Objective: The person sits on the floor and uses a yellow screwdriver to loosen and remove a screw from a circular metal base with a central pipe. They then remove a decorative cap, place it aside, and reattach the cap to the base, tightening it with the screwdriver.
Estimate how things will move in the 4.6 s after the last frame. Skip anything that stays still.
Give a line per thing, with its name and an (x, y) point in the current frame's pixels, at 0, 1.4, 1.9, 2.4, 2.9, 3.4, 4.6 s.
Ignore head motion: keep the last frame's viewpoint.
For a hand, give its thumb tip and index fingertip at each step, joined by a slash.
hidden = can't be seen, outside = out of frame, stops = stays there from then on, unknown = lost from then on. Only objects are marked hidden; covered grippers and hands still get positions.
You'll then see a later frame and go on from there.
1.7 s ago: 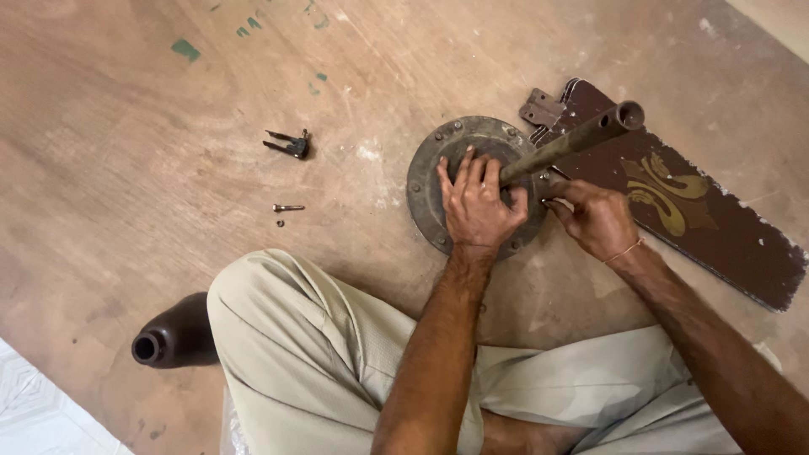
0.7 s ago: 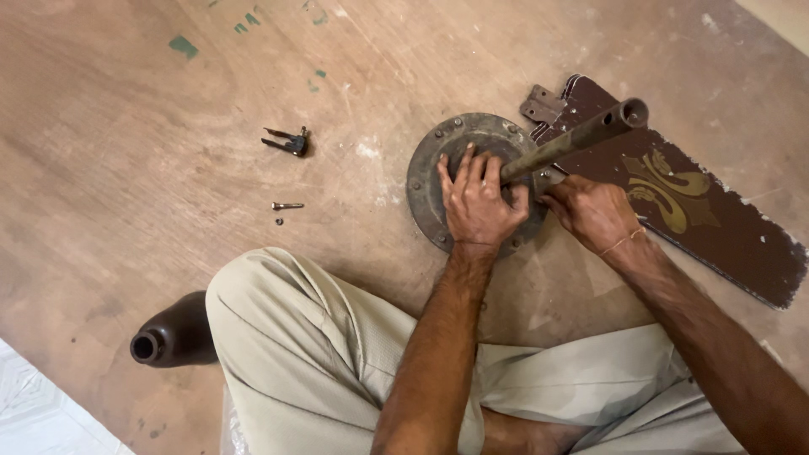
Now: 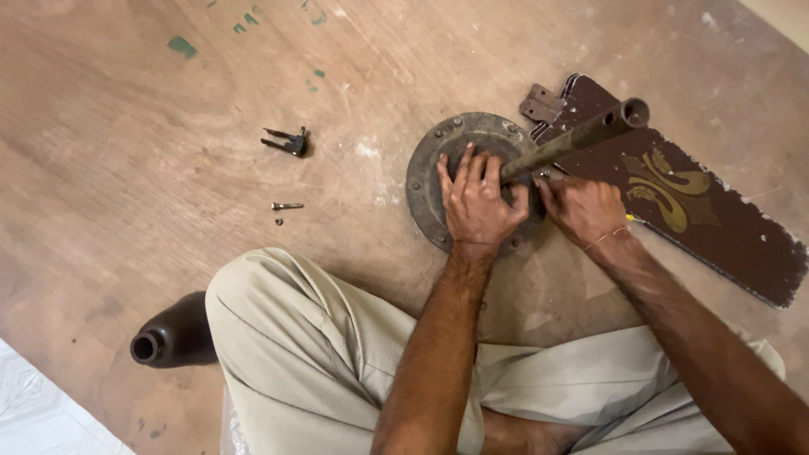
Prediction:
yellow screwdriver: (628, 217) (628, 217) hidden hidden hidden hidden (623, 156)
right hand: (538, 188)/(558, 197) (540, 192)/(556, 196) (538, 189)/(557, 211) (554, 207)/(548, 194) (546, 198)/(558, 194) (556, 207)/(565, 191) (629, 150)/(622, 142)

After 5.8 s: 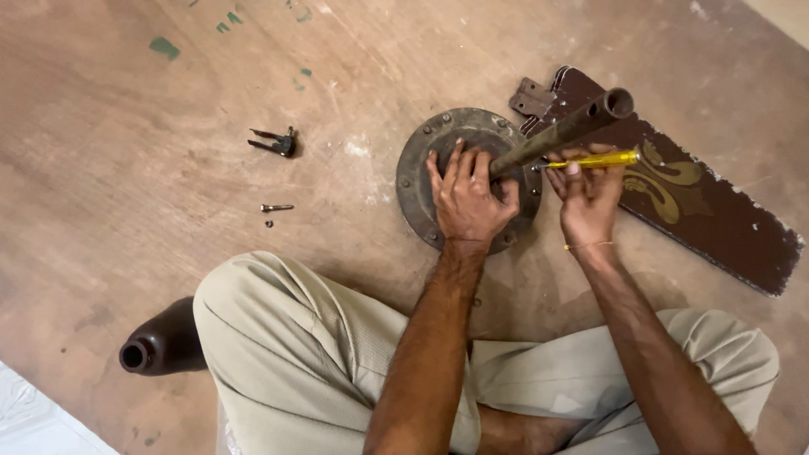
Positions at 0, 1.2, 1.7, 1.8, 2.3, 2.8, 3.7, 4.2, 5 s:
yellow screwdriver: (592, 161) (567, 156) stops
right hand: (571, 165)/(591, 149) (552, 165)/(581, 127) (581, 156)/(586, 141) (577, 156)/(586, 141) (581, 150)/(591, 133) (579, 151)/(587, 132) (571, 150)/(587, 143) (568, 150)/(590, 133) (575, 149)/(591, 148)

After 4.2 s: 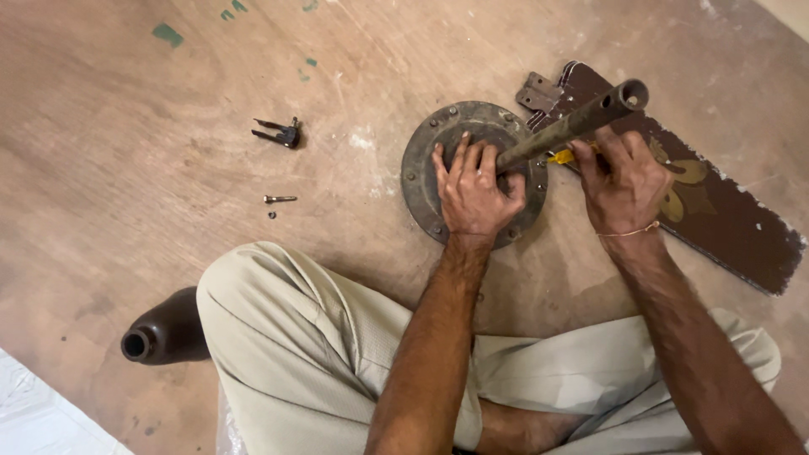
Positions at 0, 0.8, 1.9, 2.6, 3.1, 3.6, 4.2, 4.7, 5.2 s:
right hand: (573, 146)/(596, 130) (581, 145)/(598, 144) (574, 148)/(591, 141) (586, 140)/(602, 140) (582, 134)/(599, 156) (581, 129)/(588, 128) (596, 146)/(597, 136) (589, 142)/(606, 150) (582, 129)/(598, 151)

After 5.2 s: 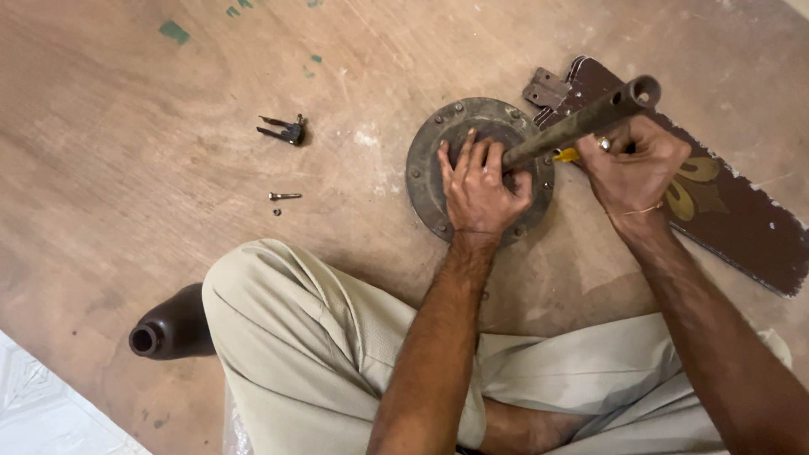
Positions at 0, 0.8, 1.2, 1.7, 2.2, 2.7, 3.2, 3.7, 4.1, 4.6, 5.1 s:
yellow screwdriver: (570, 154) (578, 151) (570, 153) (573, 156) (572, 154) (566, 154) (582, 147) (612, 163) (605, 184) (598, 178) (566, 181)
right hand: (588, 125)/(604, 147) (598, 149)/(611, 119) (581, 151)/(596, 129) (576, 146)/(596, 141) (584, 161)/(601, 147) (585, 148)/(588, 137) (579, 148)/(584, 128) (655, 148)/(638, 146) (644, 175)/(632, 172) (616, 166)/(622, 163) (573, 178)/(593, 170)

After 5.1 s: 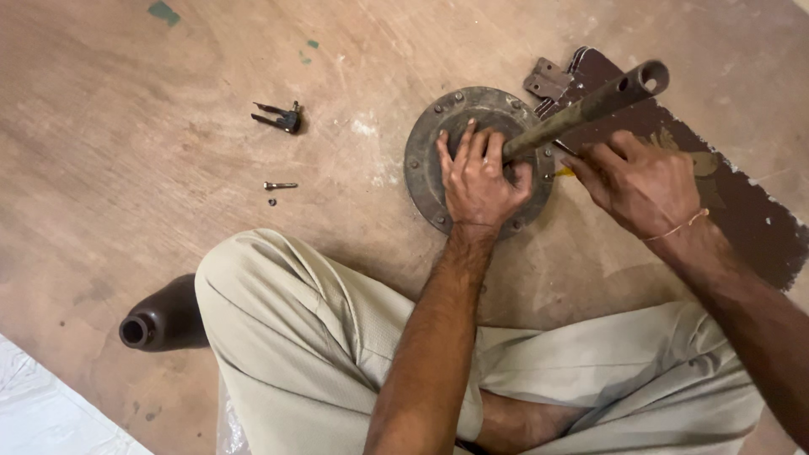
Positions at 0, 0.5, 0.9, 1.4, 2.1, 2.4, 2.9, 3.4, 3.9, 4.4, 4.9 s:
right hand: (574, 168)/(594, 160) (591, 163)/(603, 148) (585, 179)/(593, 160) (577, 174)/(598, 162) (589, 167)/(622, 161) (589, 165)/(626, 178) (575, 160)/(596, 147) (588, 170)/(603, 150) (590, 174)/(621, 168) (586, 156)/(616, 170) (582, 173)/(603, 160)

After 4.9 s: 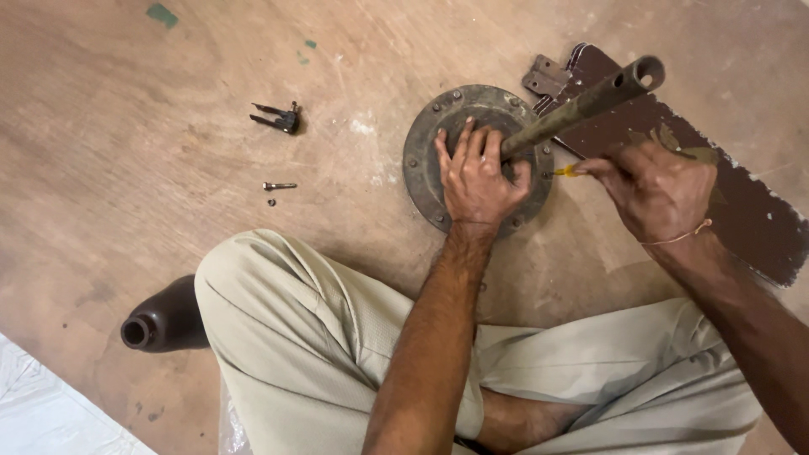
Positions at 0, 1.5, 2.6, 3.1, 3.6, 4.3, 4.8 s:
right hand: (581, 168)/(602, 155) (573, 177)/(601, 161) (574, 151)/(606, 175) (580, 177)/(595, 158) (572, 163)/(611, 170) (604, 158)/(599, 125) (581, 167)/(592, 151)

